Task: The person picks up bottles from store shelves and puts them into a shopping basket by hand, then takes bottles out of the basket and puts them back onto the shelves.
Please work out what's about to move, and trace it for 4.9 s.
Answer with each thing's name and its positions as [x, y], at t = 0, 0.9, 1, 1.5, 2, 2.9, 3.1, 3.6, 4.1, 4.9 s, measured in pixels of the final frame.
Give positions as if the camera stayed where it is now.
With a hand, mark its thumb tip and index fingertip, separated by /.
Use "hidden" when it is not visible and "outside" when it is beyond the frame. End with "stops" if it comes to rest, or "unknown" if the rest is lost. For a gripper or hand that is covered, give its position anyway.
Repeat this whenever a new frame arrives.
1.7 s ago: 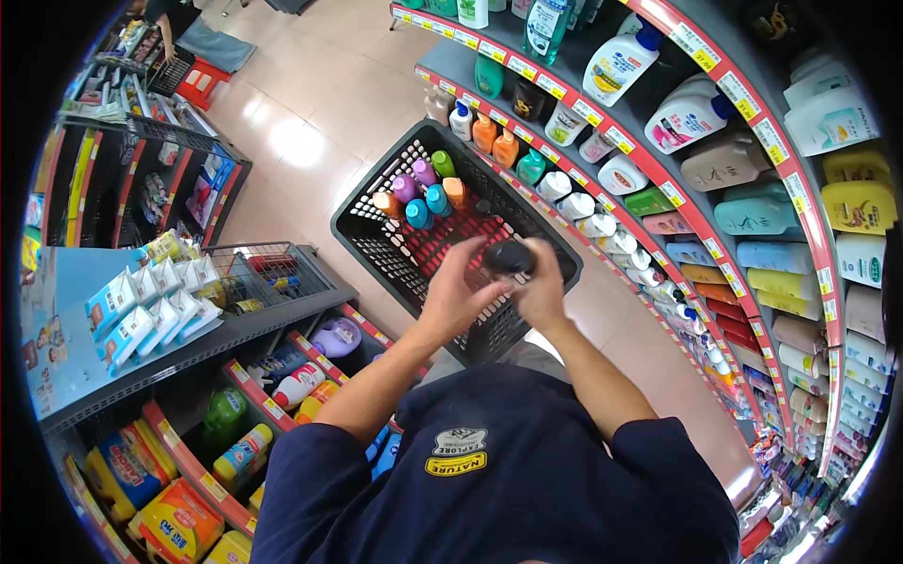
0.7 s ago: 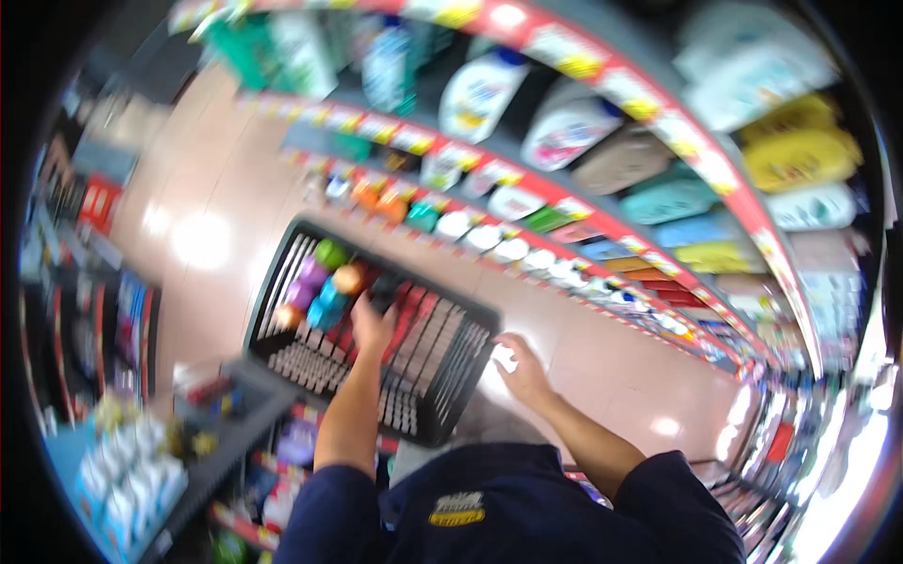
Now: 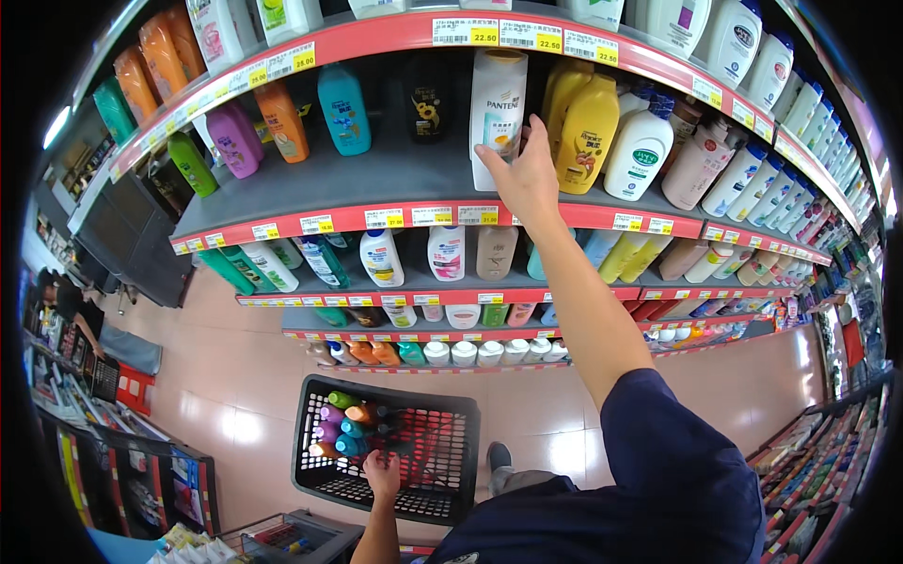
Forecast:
white Pantene bottle with gold cap: [498, 116] [445, 374] [422, 422] [400, 457] [382, 445] stops
white Pantene bottle with gold cap: [502, 111] [502, 111] [502, 111] [502, 111] [502, 111] [502, 111] [507, 102] [477, 97] [415, 281] [383, 472]
left hand: [399, 457]/[377, 448] [432, 450]/[404, 430] [436, 458]/[405, 437] [419, 456]/[400, 451] [399, 449]/[380, 440] [391, 454]/[368, 453] [383, 469]/[365, 471] [363, 469]/[351, 471] [361, 463]/[343, 451] [389, 471]/[368, 472]
right hand: [492, 153]/[541, 121] [437, 400]/[431, 364] [434, 439]/[426, 408] [430, 466]/[420, 437] [512, 447]/[509, 418] [491, 175]/[532, 136] [484, 126]/[538, 103] [470, 138]/[504, 111] [415, 333]/[426, 276] [422, 476]/[406, 452]

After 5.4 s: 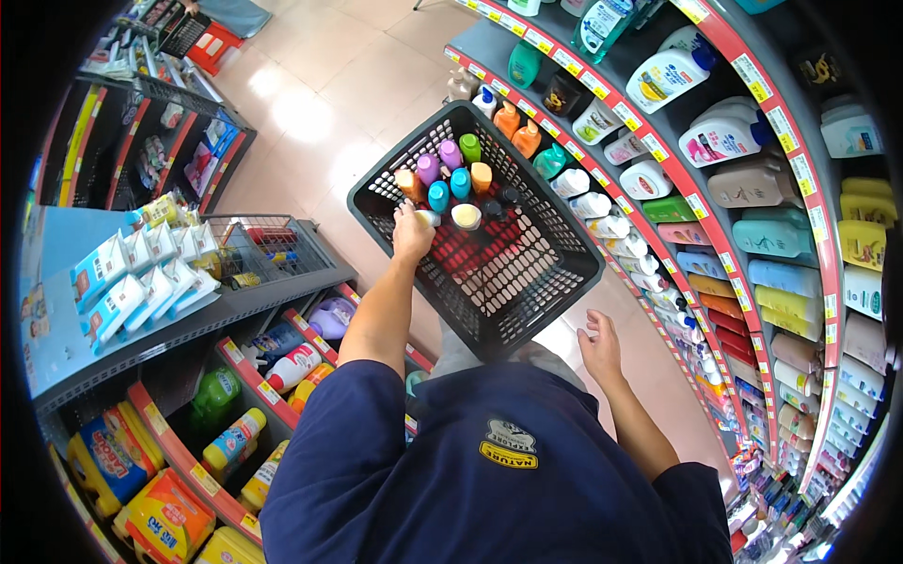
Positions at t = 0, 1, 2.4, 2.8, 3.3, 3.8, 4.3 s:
yellow shampoo bottle: [866, 244] [870, 238] [492, 294] [462, 256] [452, 237] [445, 227] [447, 227]
left hand: [429, 230]/[406, 202] [419, 217]/[387, 193] [497, 319]/[493, 276] [463, 268]/[461, 243] [449, 249]/[450, 225] [438, 236]/[436, 219] [450, 243]/[446, 218]
right hand: [580, 333]/[589, 312] [852, 246]/[869, 274] [493, 311]/[508, 280] [500, 292]/[507, 264] [555, 335]/[567, 314] [579, 306]/[594, 285] [844, 235]/[862, 252]

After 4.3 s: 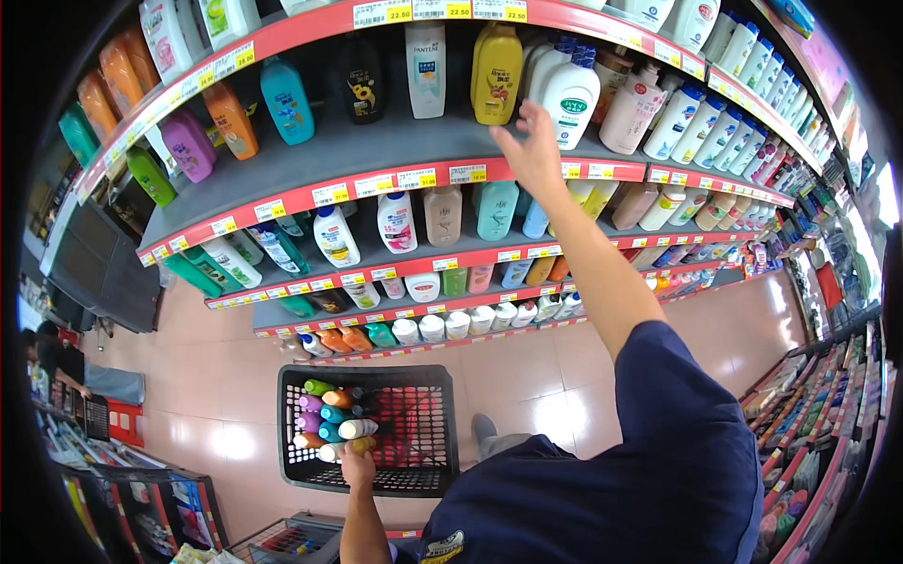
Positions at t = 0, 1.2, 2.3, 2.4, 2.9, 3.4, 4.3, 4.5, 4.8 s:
yellow shampoo bottle: [497, 76] [486, 99] [381, 433] [383, 427] [393, 402] [388, 398] stops
white bottle with blue pump: [570, 103] [570, 103] [570, 103] [570, 103] [570, 103] [570, 103] [547, 119] [445, 283] [404, 433]
left hand: [367, 454]/[350, 443] [368, 458]/[358, 455] [387, 436]/[380, 430] [385, 436]/[380, 428] [392, 409]/[389, 402] [383, 404]/[381, 392] [405, 349]/[382, 322] [437, 353]/[399, 313] [415, 443]/[395, 427]
right hand: [492, 136]/[522, 108] [464, 136]/[495, 100] [462, 424]/[449, 402] [485, 416]/[475, 395] [515, 401]/[507, 382] [531, 261]/[539, 232] [524, 161]/[557, 122] [446, 321]/[455, 264] [420, 438]/[404, 417]

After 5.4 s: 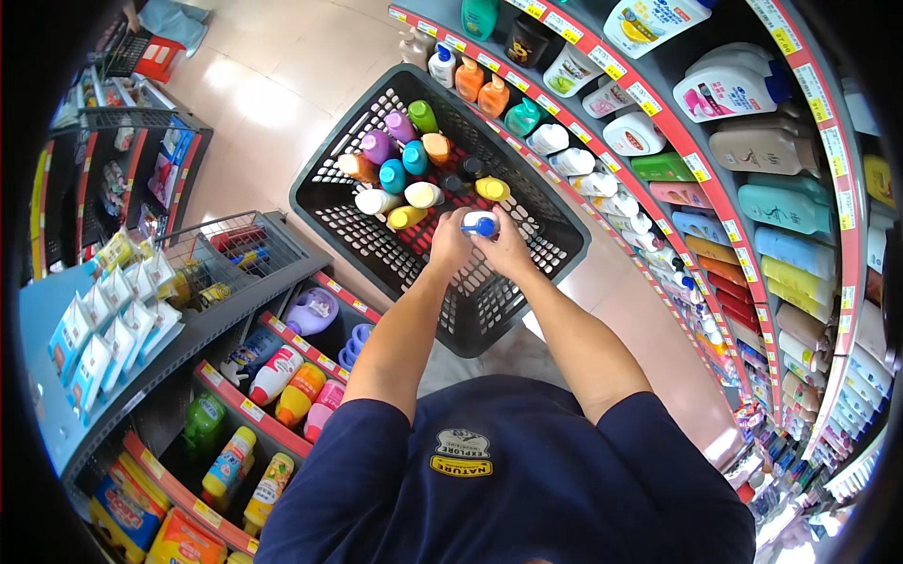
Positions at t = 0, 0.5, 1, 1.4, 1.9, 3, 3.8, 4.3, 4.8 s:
white bottle with blue pump: [480, 226] [449, 220] [453, 209] [467, 214] hidden [455, 219] stops
white bottle with blue pump: hidden hidden hidden hidden [886, 242] [454, 261] [432, 245] [382, 242] [429, 237]
left hand: [470, 237]/[470, 209] [472, 231]/[458, 209] [440, 225]/[435, 211] [458, 243]/[452, 238] [589, 229]/[587, 202] [454, 276]/[446, 246] [436, 249]/[419, 235] [442, 255]/[441, 244] [412, 242]/[417, 239]
right hand: [473, 240]/[496, 207] [476, 230]/[488, 211] [698, 228]/[703, 213] [874, 247]/[882, 273] [874, 242]/[882, 254] [465, 274]/[467, 245] [443, 256]/[448, 229] [536, 255]/[543, 236] [865, 337]/[870, 353]

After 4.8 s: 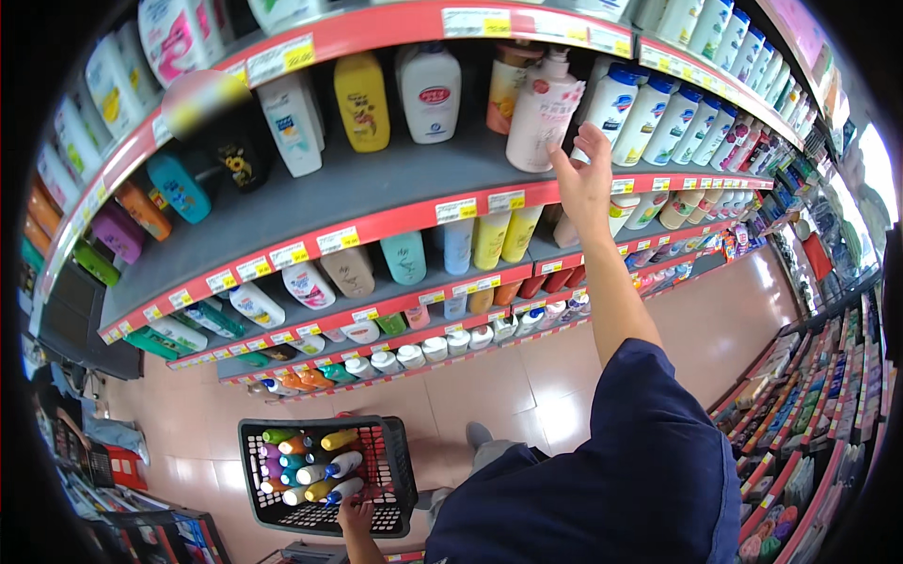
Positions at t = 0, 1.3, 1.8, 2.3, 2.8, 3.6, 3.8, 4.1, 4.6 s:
pale pink pump bottle: [543, 116] [506, 110] [414, 277] [362, 479] [339, 505] [369, 467] [374, 458] [382, 439] [365, 440]
left hand: [345, 500]/[350, 495] [347, 478]/[344, 474] [363, 459]/[350, 449] [392, 480]/[368, 471] [357, 500]/[332, 493] [385, 469]/[351, 468] [391, 461]/[357, 459] [395, 444]/[366, 433] [370, 443]/[361, 435]
right hand: [543, 148]/[579, 126] [494, 155]/[542, 97] [411, 368]/[405, 270] [394, 494]/[368, 469] [372, 501]/[337, 476] [373, 486]/[346, 457] [372, 475]/[350, 451] [383, 452]/[374, 440] [358, 449]/[358, 441]

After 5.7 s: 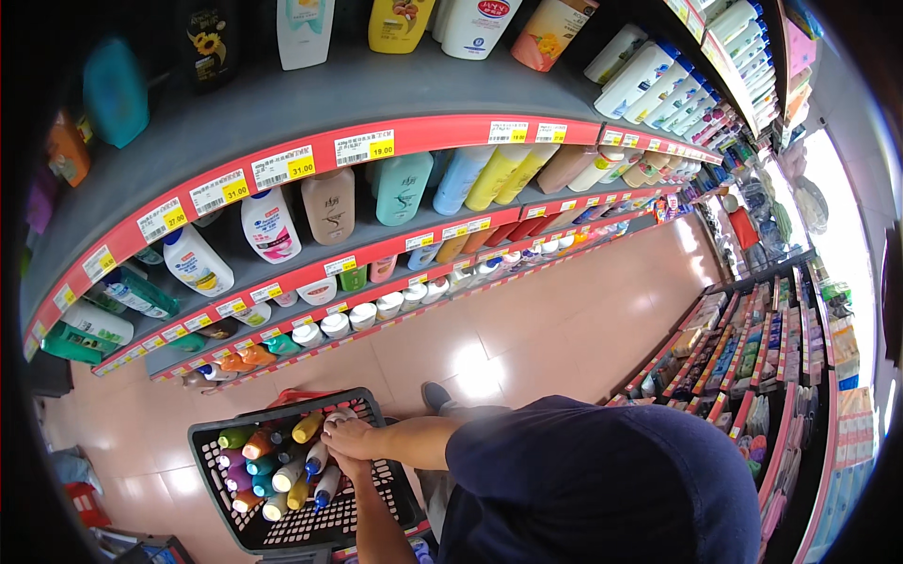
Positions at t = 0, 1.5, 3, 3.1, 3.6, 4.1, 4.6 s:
pale pink pump bottle: [339, 426] [342, 430] [331, 448] [333, 444] [453, 208] [535, 77] [541, 51]
left hand: [347, 439]/[336, 431] [395, 467]/[384, 468] [369, 459]/[311, 441] [369, 455]/[310, 437] [517, 252]/[469, 207] [595, 112]/[557, 85] [584, 87]/[554, 48]
right hand: [334, 447]/[333, 439] [383, 434]/[363, 427] [355, 458]/[325, 445] [355, 455]/[322, 438] [531, 308]/[527, 198] [606, 140]/[593, 88] [574, 98]/[592, 59]

